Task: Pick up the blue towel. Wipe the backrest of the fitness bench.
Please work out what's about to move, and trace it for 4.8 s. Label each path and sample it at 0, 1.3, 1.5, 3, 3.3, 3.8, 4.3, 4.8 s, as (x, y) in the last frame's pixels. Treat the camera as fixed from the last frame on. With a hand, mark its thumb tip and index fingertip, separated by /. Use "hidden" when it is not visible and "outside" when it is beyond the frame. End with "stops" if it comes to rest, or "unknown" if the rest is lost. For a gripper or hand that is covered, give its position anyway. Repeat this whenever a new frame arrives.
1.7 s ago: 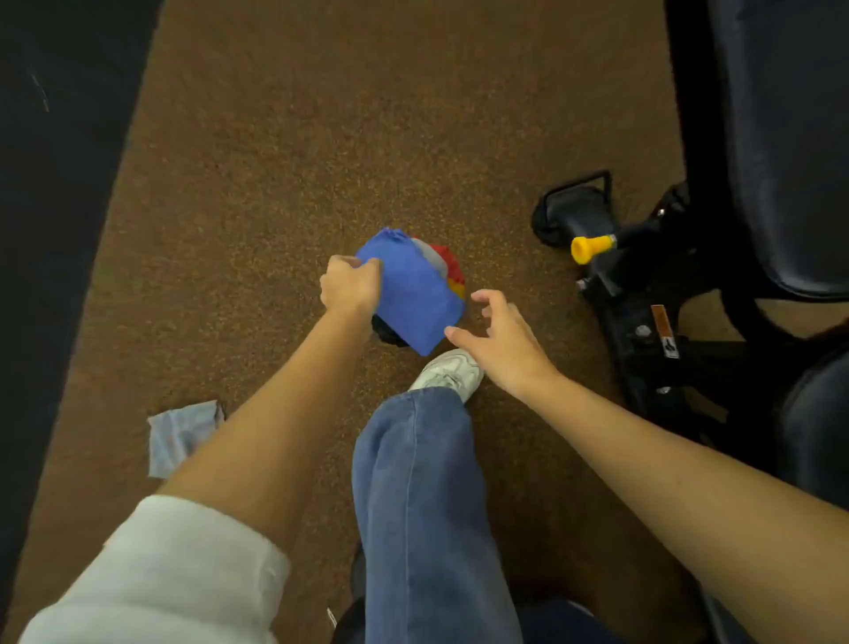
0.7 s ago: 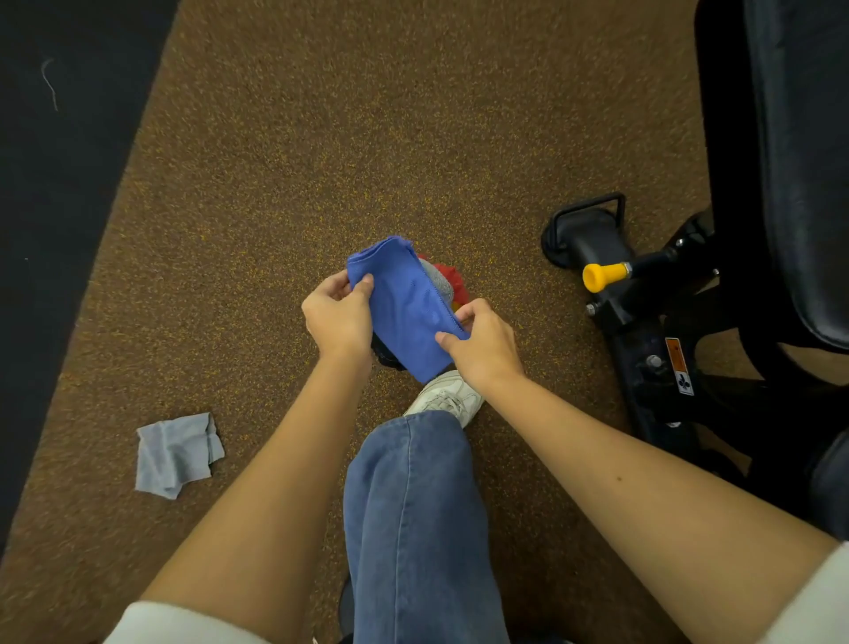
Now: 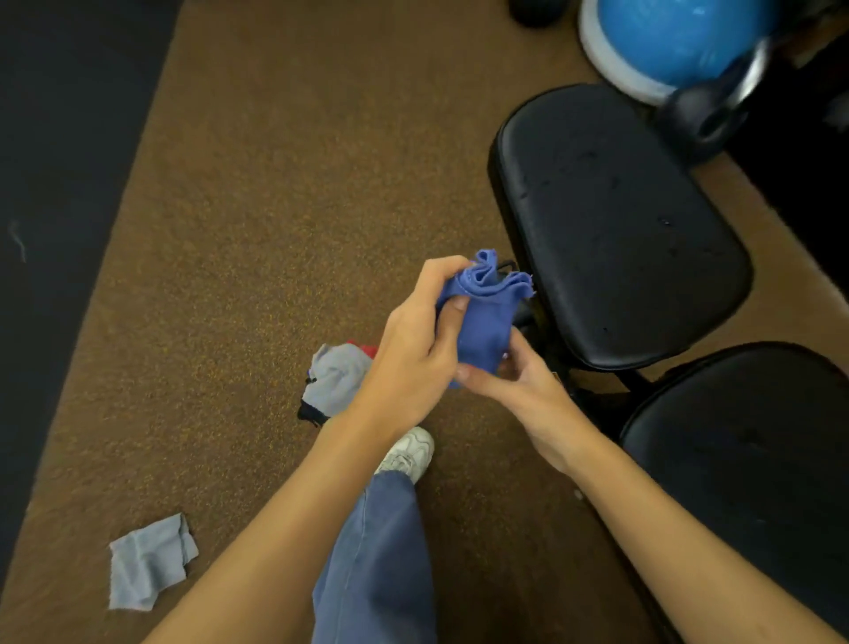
blue towel: (486, 313) (696, 290) (709, 277) (672, 207) (644, 161) (616, 168) (645, 160) (648, 199)
left hand: (461, 297)/(476, 271) (553, 145)/(522, 119) (552, 147)/(520, 120) (554, 145)/(519, 117) (550, 149)/(518, 121) stops
right hand: (450, 373)/(467, 313) (698, 246)/(725, 218) (719, 232)/(743, 207) (665, 153)/(692, 142) (640, 90)/(640, 97) (587, 122)/(580, 91) (629, 99)/(645, 77) (607, 164)/(608, 132)

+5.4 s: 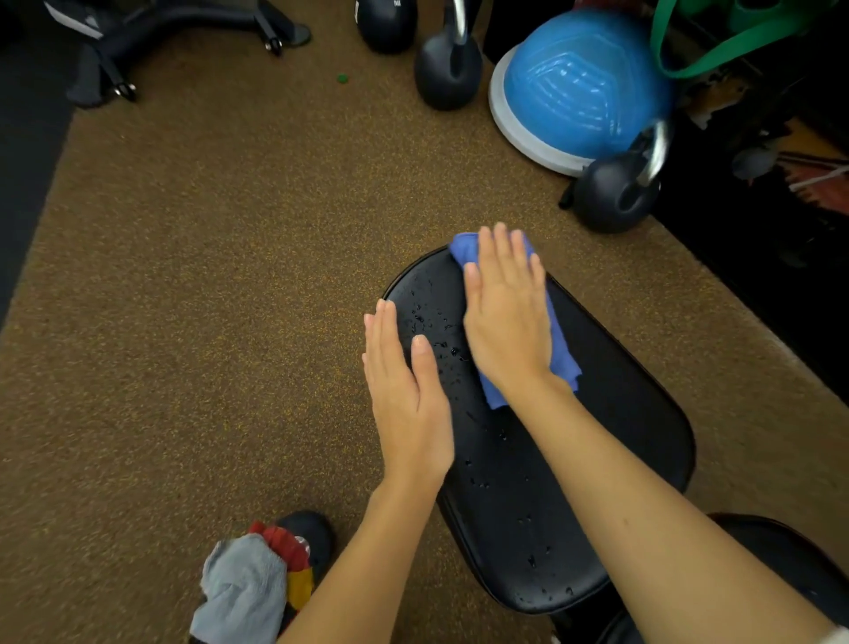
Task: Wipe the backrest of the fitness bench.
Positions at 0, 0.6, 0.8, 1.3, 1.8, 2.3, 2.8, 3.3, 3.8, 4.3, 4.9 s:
blue towel: (513, 319) (470, 308) (461, 304) (418, 352) (415, 345) (461, 293) (466, 286) (492, 284) (568, 397) (516, 322) (550, 378)
left hand: (418, 341)/(387, 301) (533, 294)/(497, 246) (521, 294)/(502, 235) (441, 329)/(386, 293) (405, 294)/(380, 279) (484, 272)/(487, 238) (498, 277)/(495, 256) (531, 271)/(522, 241) (528, 289)/(532, 280) (406, 264)/(401, 238) (409, 261)/(396, 236)
right hand: (477, 263)/(493, 224) (595, 329)/(592, 308) (590, 329)/(590, 311) (592, 328)/(593, 309) (593, 328)/(595, 310) (593, 328)/(594, 311) (593, 328)/(593, 312) (596, 327)/(591, 310) (603, 317)/(604, 295) (492, 259)/(503, 225) (507, 364)/(512, 331)

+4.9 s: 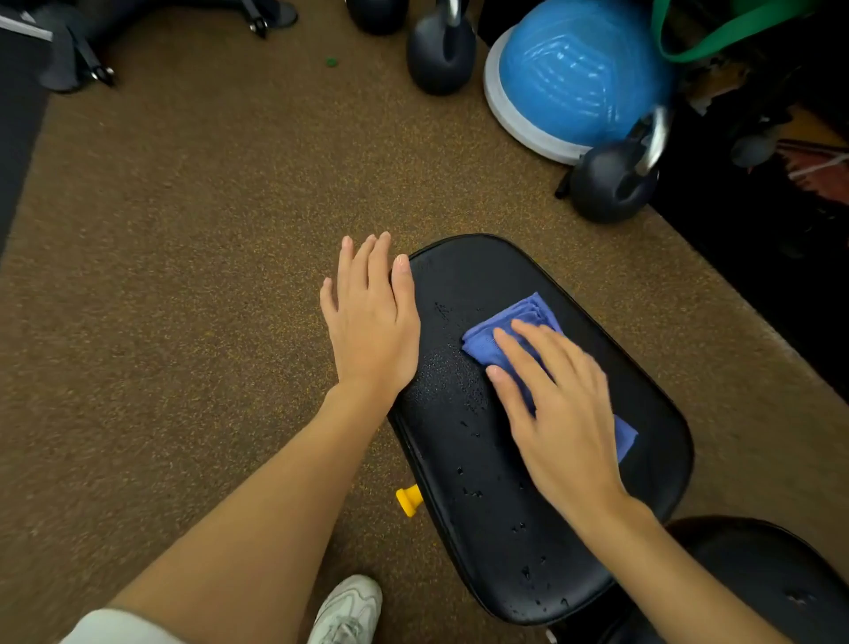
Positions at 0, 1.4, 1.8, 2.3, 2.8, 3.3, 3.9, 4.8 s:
blue towel: (544, 382) (641, 435) (547, 499) (673, 444) (614, 482) (580, 472) (545, 557) (457, 283)
left hand: (396, 261)/(383, 232) (399, 259)/(389, 237) (401, 262)/(389, 239) (402, 262)/(390, 241) (404, 263)/(393, 243) (403, 265)/(395, 244) (383, 265)/(393, 251) (318, 318)/(338, 298)
right hand: (499, 368)/(505, 333) (625, 381)/(633, 356) (508, 504)/(491, 463) (661, 409)/(669, 380) (597, 454)/(596, 413) (549, 470)/(538, 420) (511, 571)/(494, 512) (399, 255)/(397, 237)

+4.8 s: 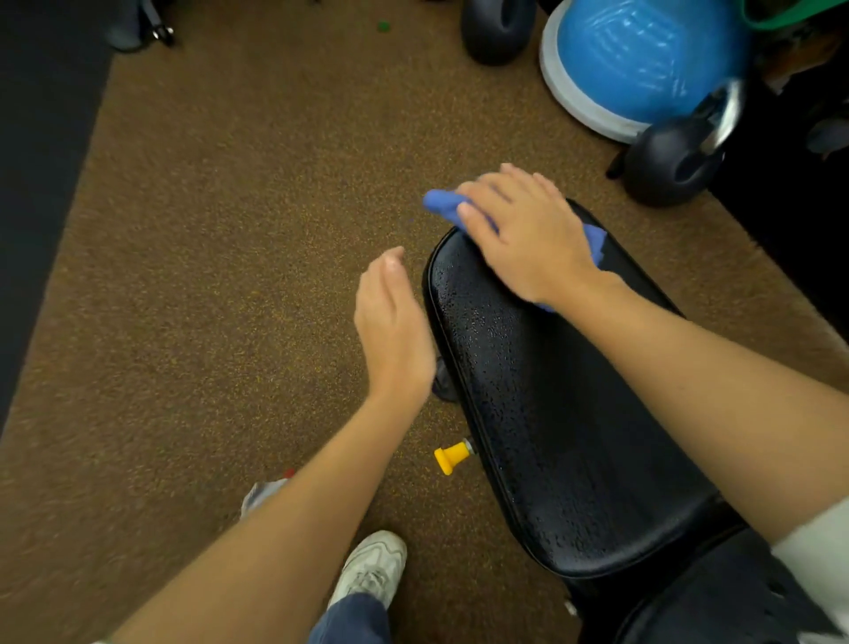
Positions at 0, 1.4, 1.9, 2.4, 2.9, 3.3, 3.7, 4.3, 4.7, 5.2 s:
blue towel: (520, 242) (505, 387) (712, 373) (584, 474) (722, 436) (713, 439) (661, 327) (589, 337) (676, 360) (558, 230)
left hand: (385, 264)/(402, 249) (331, 264)/(300, 245) (494, 247)/(477, 205) (491, 246)/(474, 207) (493, 246)/(474, 207) (492, 249)/(475, 208) (492, 249)/(474, 209) (480, 245)/(470, 209) (481, 247)/(472, 210) (354, 199)/(346, 171)
right hand: (466, 208)/(461, 193) (463, 413)/(442, 365) (674, 349)/(686, 309) (557, 498)/(533, 443) (709, 423)/(719, 385) (691, 413)/(709, 373) (633, 275)/(648, 243) (560, 352)/(539, 314) (658, 334)/(646, 297) (484, 193)/(478, 190)

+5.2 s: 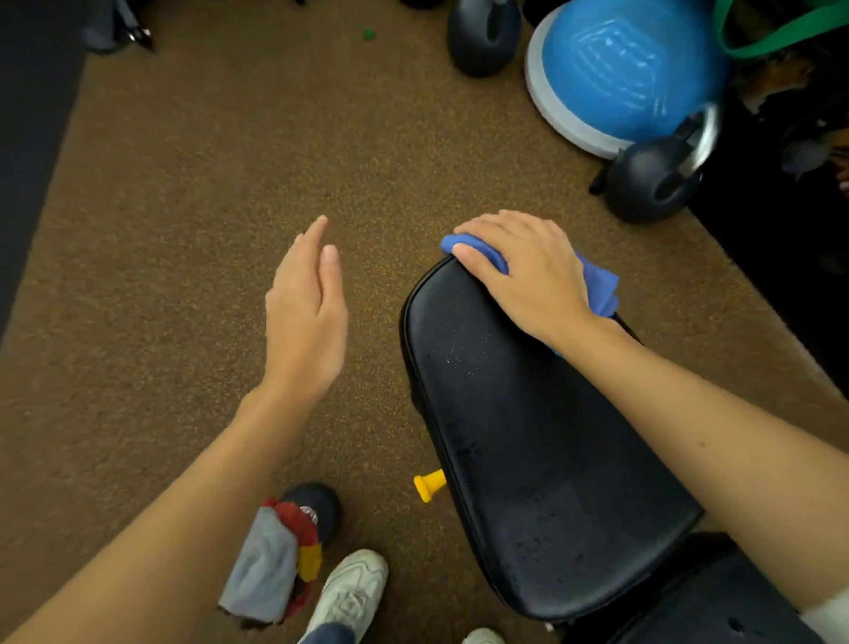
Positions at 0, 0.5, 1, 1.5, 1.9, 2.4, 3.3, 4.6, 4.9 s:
blue towel: (533, 276) (462, 371) (552, 314) (499, 452) (519, 514) (537, 560) (618, 557) (648, 404) (558, 302)
left hand: (328, 249)/(321, 216) (353, 246)/(361, 225) (377, 245)/(401, 238) (402, 251)/(418, 246) (435, 269)/(440, 267) (444, 274)/(445, 271) (446, 286)/(431, 268) (383, 254)/(429, 276) (328, 259)/(379, 276)
right hand: (461, 240)/(456, 232) (390, 421)/(383, 402) (509, 269)/(498, 251) (446, 500)/(417, 478) (485, 572)/(462, 558) (483, 622)/(473, 592) (577, 547)/(599, 497) (636, 347)/(659, 327) (521, 251)/(545, 217)

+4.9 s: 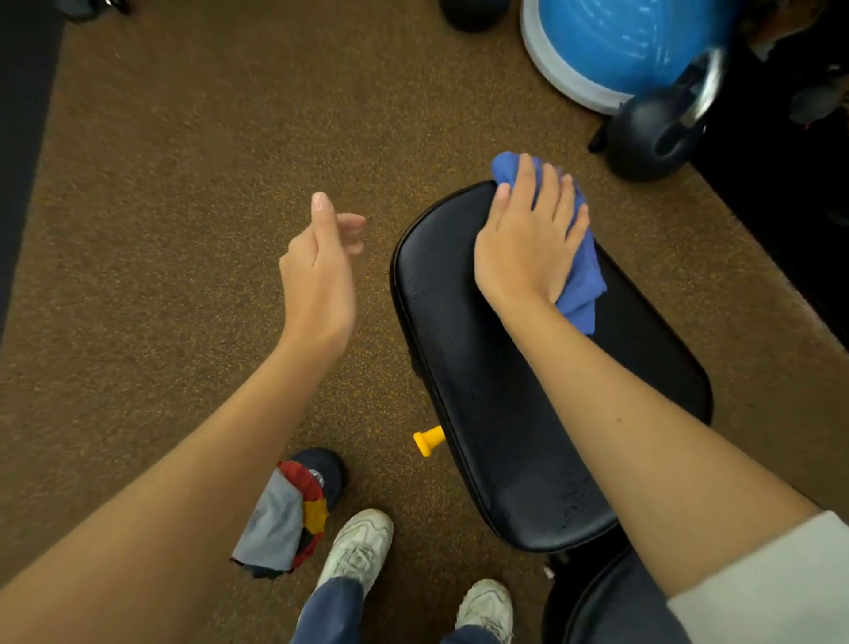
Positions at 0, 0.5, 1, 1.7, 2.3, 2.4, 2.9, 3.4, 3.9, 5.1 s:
blue towel: (550, 246) (453, 346) (579, 370) (555, 445) (633, 426) (590, 466) (692, 408) (677, 435) (687, 424) (466, 270)
left hand: (312, 201)/(367, 222) (338, 162)/(390, 189) (417, 222)/(432, 256) (427, 231)/(425, 232) (449, 237)/(430, 228) (450, 231)/(432, 242) (455, 229)/(422, 234) (453, 233)/(424, 241) (436, 239)/(421, 231) (530, 224)/(485, 167)
right hand: (511, 192)/(536, 158) (392, 355)/(382, 306) (533, 381)/(509, 336) (496, 455)/(494, 396) (583, 408)/(593, 358) (536, 473)/(537, 416) (663, 371)/(681, 333) (644, 402)/(674, 368) (649, 385)/(684, 361) (695, 288)/(686, 265)

